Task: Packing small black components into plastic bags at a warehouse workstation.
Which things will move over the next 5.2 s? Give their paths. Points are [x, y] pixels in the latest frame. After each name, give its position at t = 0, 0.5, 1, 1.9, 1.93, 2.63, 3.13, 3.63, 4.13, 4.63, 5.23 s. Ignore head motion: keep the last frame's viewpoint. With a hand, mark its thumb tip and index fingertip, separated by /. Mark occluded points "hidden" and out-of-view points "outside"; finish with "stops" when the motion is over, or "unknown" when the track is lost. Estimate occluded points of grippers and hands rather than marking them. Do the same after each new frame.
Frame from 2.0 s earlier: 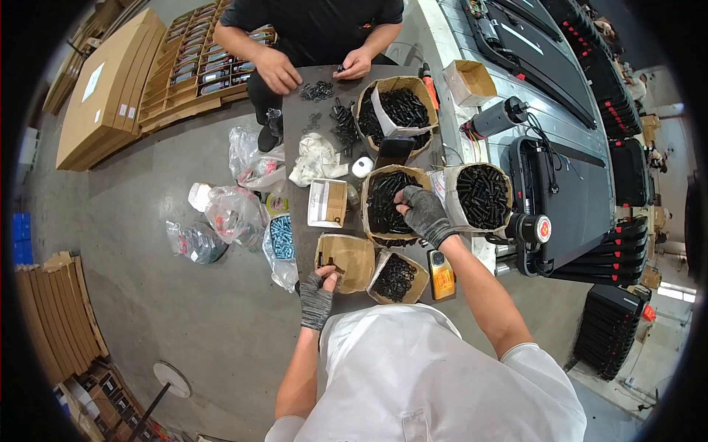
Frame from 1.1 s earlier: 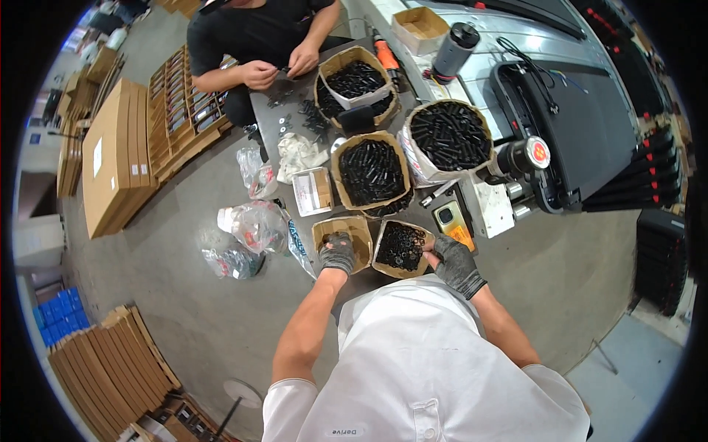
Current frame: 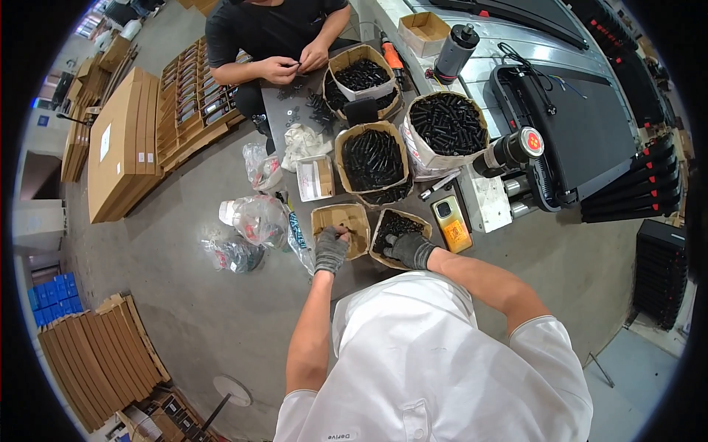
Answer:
first bunch of black bolts: [342, 233] hidden hidden [383, 240] [384, 240] [387, 237] [389, 235] stops
left hand: [342, 236]/[342, 231] [355, 234]/[355, 222] [363, 222]/[359, 215] [383, 242]/[386, 237] [382, 240]/[385, 236] [382, 235]/[384, 231] [382, 239]/[382, 230] [386, 237]/[387, 231] [388, 231]/[397, 235] stops
right hand: [394, 255]/[390, 254] [402, 241]/[399, 239] [408, 235]/[406, 239] [409, 239]/[405, 239] [410, 239]/[406, 239] [424, 219]/[416, 228] [416, 233]/[401, 229] [407, 233]/[401, 231] [406, 230]/[404, 227] [406, 230]/[402, 233] [401, 235]/[400, 242]

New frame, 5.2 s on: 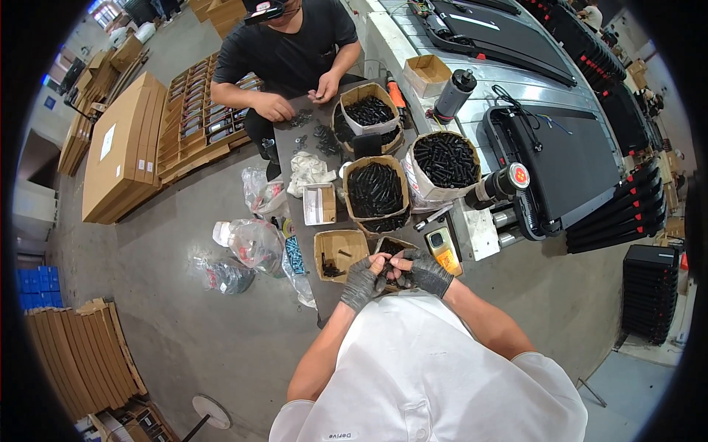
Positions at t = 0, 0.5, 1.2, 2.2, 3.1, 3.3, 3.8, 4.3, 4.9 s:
first bunch of black bolts: [387, 261] [385, 259] [392, 259] [389, 259] [383, 258] [378, 258] [369, 273] [364, 281] [370, 277]
left hand: [381, 257]/[389, 258] [376, 257]/[384, 256] [383, 262]/[387, 257] [381, 259]/[386, 254] [377, 262]/[382, 257] [375, 264]/[379, 259] [364, 273]/[366, 269] [360, 280]/[361, 277] [361, 272]/[364, 266]
right hand: [394, 260]/[393, 267] [396, 258]/[396, 256] [404, 256]/[403, 254] [405, 254]/[400, 245] [391, 255]/[391, 255] [389, 258]/[387, 253] [403, 275]/[398, 270] [399, 275]/[394, 270] [387, 280]/[389, 280]

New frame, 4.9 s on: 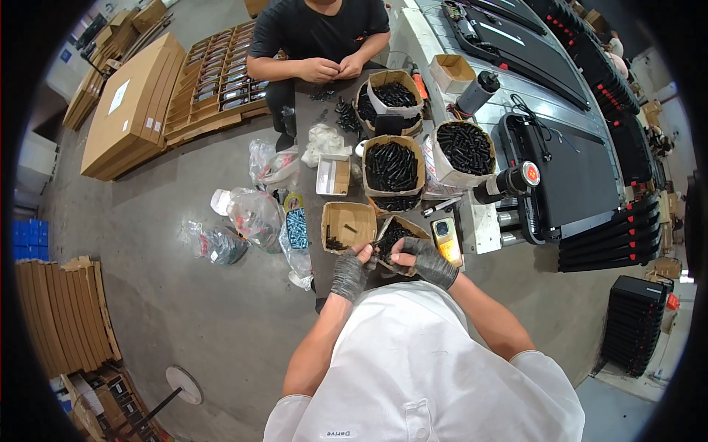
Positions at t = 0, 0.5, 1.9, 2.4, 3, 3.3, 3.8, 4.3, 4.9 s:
first bunch of black bolts: [376, 253] [386, 242] [401, 212] [395, 206] [392, 171] [393, 169] hidden hidden hidden
left hand: [369, 246]/[372, 242] [376, 238]/[379, 232] [391, 221]/[396, 216] [389, 219]/[388, 213] [338, 248]/[339, 244] [340, 248]/[338, 241] [345, 241]/[348, 234] [342, 250]/[343, 246] [366, 231]/[363, 230]
right hand: [397, 256]/[397, 257] [394, 246]/[395, 247] [409, 212]/[410, 206] [407, 204]/[405, 197] [393, 177]/[392, 172] [395, 173]/[394, 167] [398, 184]/[398, 176] [419, 248]/[420, 243] [401, 245]/[398, 240]

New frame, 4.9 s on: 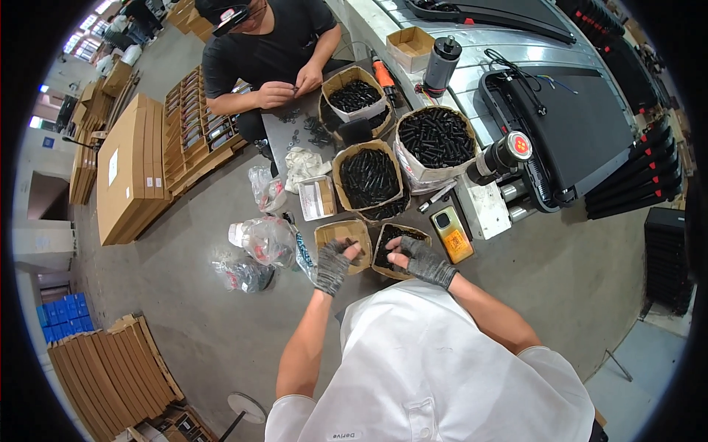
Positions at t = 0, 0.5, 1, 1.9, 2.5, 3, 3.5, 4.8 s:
second bunch of black bolts: [356, 252] [374, 253] [377, 253] [358, 269] [358, 271] [360, 271] [374, 267] [381, 258]
left hand: [359, 247]/[357, 246] [372, 257]/[370, 248] [378, 259]/[376, 246] [354, 270]/[353, 264] [354, 268]/[356, 263] [358, 271]/[357, 265] [368, 269]/[368, 263] [376, 260]/[378, 254]
right hand: [393, 256]/[391, 250] [387, 257]/[387, 247] [384, 257]/[383, 250] [414, 260]/[413, 255] [409, 275]/[404, 269] [411, 261]/[406, 259] [402, 250]/[403, 253] [410, 253]/[403, 253]

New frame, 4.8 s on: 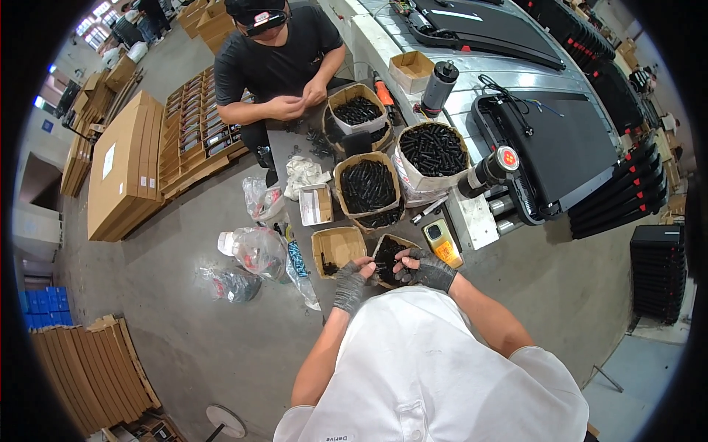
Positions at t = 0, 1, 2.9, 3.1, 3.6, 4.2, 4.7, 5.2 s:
second bunch of black bolts: [376, 264] [387, 262] [386, 255] stops
right hand: [405, 259]/[398, 260] [395, 257]/[393, 258] [404, 252]/[397, 254] [400, 252]/[397, 251] [394, 250]/[394, 248] stops

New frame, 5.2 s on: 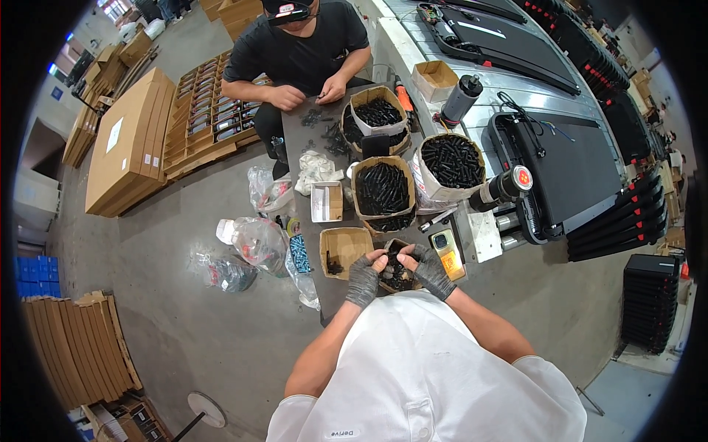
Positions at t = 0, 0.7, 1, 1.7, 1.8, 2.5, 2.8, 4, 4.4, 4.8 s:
second bunch of black bolts: [393, 255] [397, 257] [397, 257] [394, 250] [393, 252] [390, 254] [392, 255] [391, 238] [389, 237] hidden
left hand: [385, 258]/[386, 252] [389, 261]/[391, 257] [390, 261]/[393, 259] [389, 257]/[391, 254] [387, 260]/[389, 256] [390, 260]/[389, 246] [391, 262]/[391, 251] [394, 249]/[393, 240] [387, 247]/[387, 237] [362, 201]/[361, 197]
right hand: [401, 257]/[401, 255] [406, 254]/[403, 252] [405, 253]/[404, 250] [400, 250]/[398, 243] [399, 252]/[400, 245] [396, 253]/[397, 250] [395, 258]/[396, 252] [401, 239]/[384, 246] [398, 234]/[380, 244] [403, 246]/[390, 251]

